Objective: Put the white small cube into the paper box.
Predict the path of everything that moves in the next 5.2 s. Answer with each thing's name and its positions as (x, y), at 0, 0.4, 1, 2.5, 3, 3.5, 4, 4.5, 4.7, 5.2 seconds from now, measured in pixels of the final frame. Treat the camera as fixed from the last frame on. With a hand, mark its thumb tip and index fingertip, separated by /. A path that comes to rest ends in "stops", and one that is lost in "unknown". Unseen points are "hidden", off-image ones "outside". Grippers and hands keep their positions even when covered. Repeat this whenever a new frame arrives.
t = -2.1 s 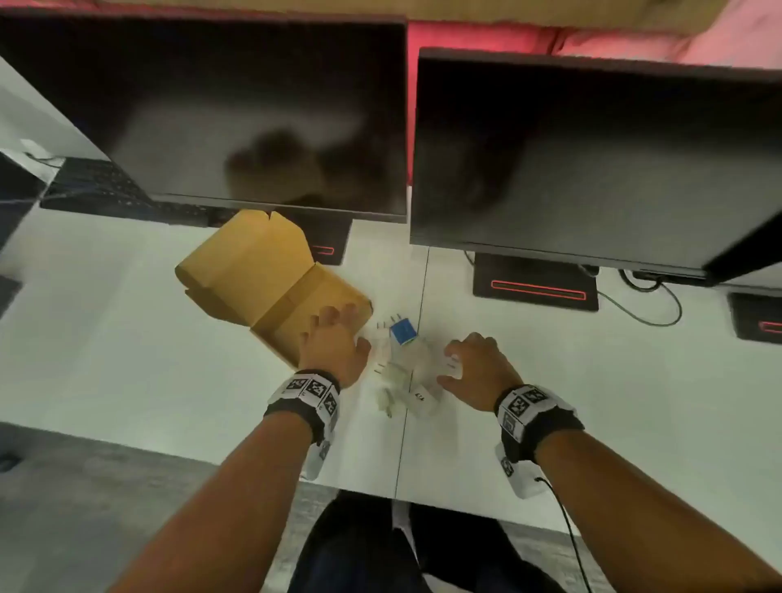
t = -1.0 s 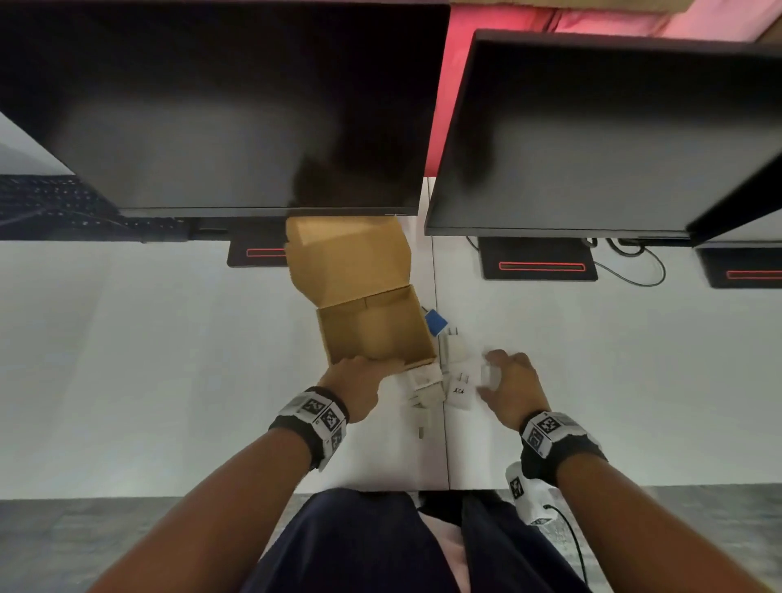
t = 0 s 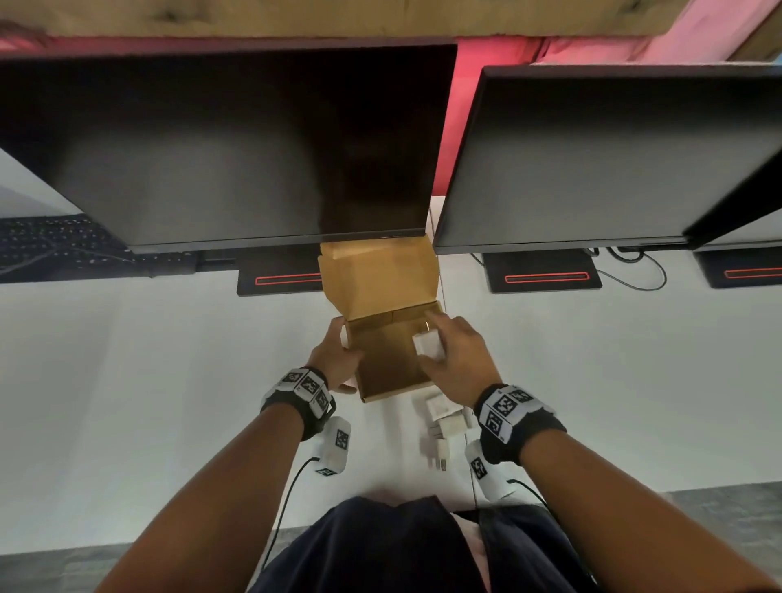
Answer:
white cube charger: (428, 344) (389, 342) (363, 340) stops
white cube charger: (441, 406) hidden hidden (442, 374) (382, 336) stops
white cube charger: (470, 359) (470, 359) (470, 359) (470, 359) (470, 359) (475, 357) (479, 355) (412, 322) (405, 334) (399, 329)
left hand: (358, 353)/(354, 319) (365, 342)/(363, 328) (366, 342)/(359, 329) (355, 339)/(336, 318) (355, 338)/(334, 318) (380, 331)/(336, 319) (380, 337)/(332, 319) stops
right hand: (420, 358)/(423, 317) (384, 345)/(401, 341) (385, 368)/(376, 358) (457, 396)/(454, 374) (381, 351)/(394, 350) (406, 333)/(399, 326) (465, 363)/(480, 348) (412, 333)/(420, 323) (411, 341)/(405, 332) (409, 349)/(404, 336)

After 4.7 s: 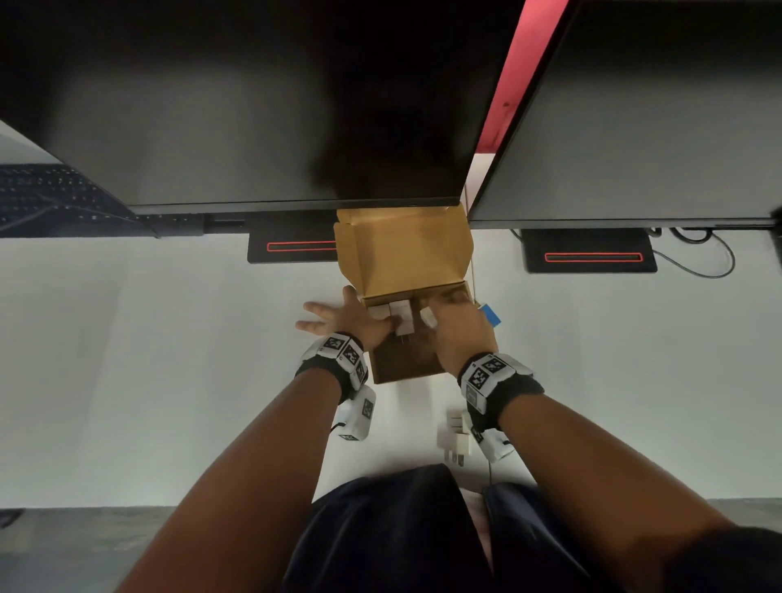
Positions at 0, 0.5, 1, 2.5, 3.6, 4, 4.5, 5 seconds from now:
white cube charger: (503, 404) (503, 404) (503, 404) (445, 303) (451, 299) stops
white cube charger: (463, 422) (463, 422) (463, 422) (463, 422) (434, 342) hidden hidden hidden
left hand: (399, 317)/(352, 291) (399, 318)/(352, 291) (397, 317)/(346, 291) (402, 315)/(349, 290) (380, 309)/(350, 292) (380, 301)/(350, 293) stops
right hand: (434, 324)/(428, 314) (431, 333)/(426, 317) (500, 374)/(516, 376) (450, 325)/(454, 325) (434, 354)/(434, 334) (399, 356)/(391, 352) (402, 356)/(380, 340) (402, 358)/(384, 344)

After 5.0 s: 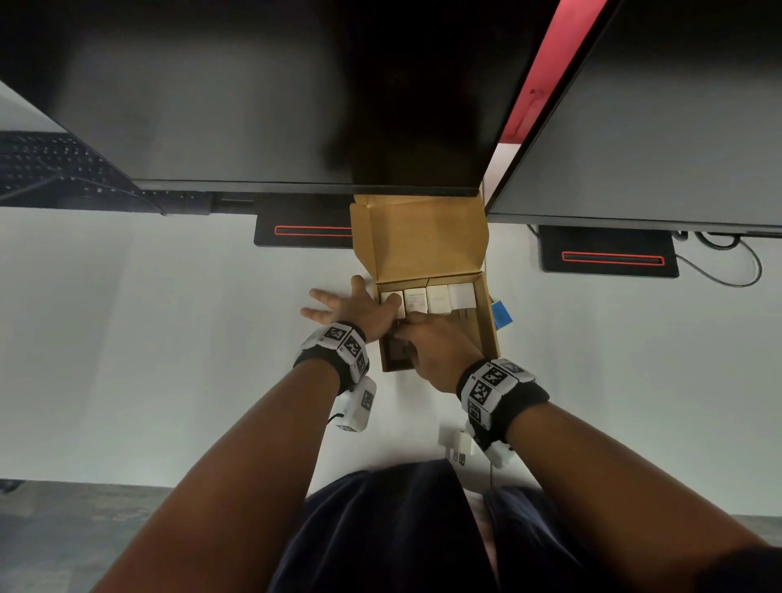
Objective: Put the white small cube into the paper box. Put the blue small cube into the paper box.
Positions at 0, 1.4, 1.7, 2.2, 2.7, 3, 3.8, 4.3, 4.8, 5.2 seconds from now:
white cube charger: hidden (415, 336) (429, 342) (441, 341) (442, 332) (441, 331) (446, 337) stops
blue cube charger: (501, 314) (501, 314) (501, 314) (501, 314) (501, 314) (501, 314) (502, 318) (471, 323) (462, 334) (465, 335)
right hand: (408, 352)/(390, 337) (412, 337)/(408, 335) (434, 335)/(433, 331) (445, 333)/(447, 335) (436, 333)/(444, 321) (434, 333)/(446, 317) (492, 330)/(496, 309) (461, 326)/(461, 309) (470, 342)/(472, 335) (462, 346)/(469, 347)

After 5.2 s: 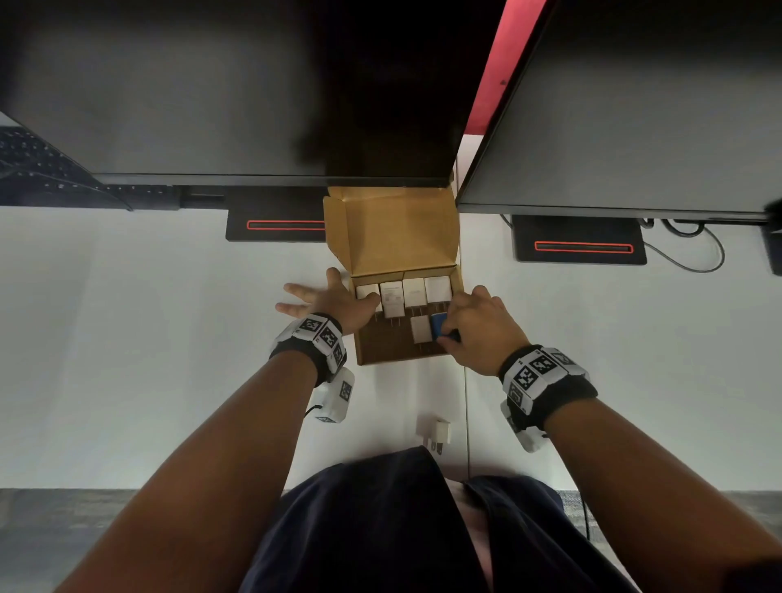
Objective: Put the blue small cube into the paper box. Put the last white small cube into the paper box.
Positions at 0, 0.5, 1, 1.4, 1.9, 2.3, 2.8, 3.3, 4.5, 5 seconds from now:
small white cube charger: (441, 432) (441, 432) (429, 406) (419, 384) (394, 331) (396, 334) (399, 335) (399, 327) hidden hidden
left hand: (372, 298)/(334, 277) (372, 296)/(336, 278) (366, 306)/(334, 277) (367, 305)/(336, 277) (366, 305)/(336, 275) (368, 304)/(336, 275) (365, 300)/(334, 278) (369, 285)/(352, 273) (378, 293)/(359, 279) (378, 296)/(362, 281)
right hand: (437, 336)/(445, 337) (443, 326)/(451, 334) (423, 433)/(438, 406) (402, 401)/(412, 385) (393, 341)/(399, 335) (398, 338)/(403, 337) (412, 303)/(420, 316) (396, 330)/(408, 330) (404, 330)/(403, 330) (405, 329)/(403, 334)

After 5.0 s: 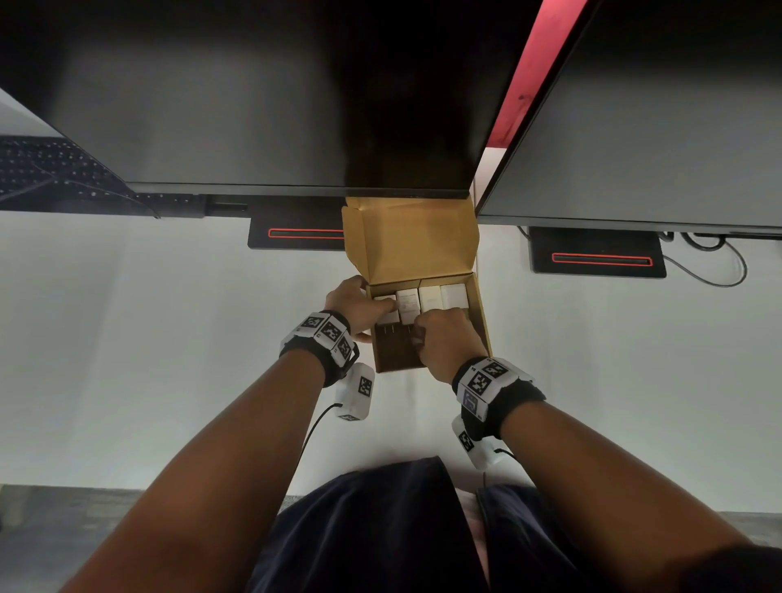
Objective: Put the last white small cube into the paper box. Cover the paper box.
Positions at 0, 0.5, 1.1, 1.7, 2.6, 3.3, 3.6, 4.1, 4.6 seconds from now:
brown cardboard box: (425, 308) (425, 308) (422, 340) (428, 359) (475, 345) (479, 340) (484, 335) (492, 322) (498, 300)
small white cube charger: hidden (418, 342) (416, 378) (416, 378) hidden hidden hidden hidden hidden
left hand: (395, 304)/(379, 290) (393, 307)/(382, 280) (354, 294)/(366, 277) (347, 311)/(372, 285) (436, 326)/(430, 303) (440, 335)/(423, 361) (447, 331)/(427, 336) (460, 357)/(437, 298) (465, 344)/(470, 294)
right hand: (422, 338)/(420, 343) (417, 320)/(422, 326) (480, 245)/(469, 258) (524, 270)/(491, 293) (532, 339)/(532, 320) (528, 373)/(535, 388) (532, 371)/(542, 373) (541, 369)/(559, 322) (545, 358)/(536, 323)

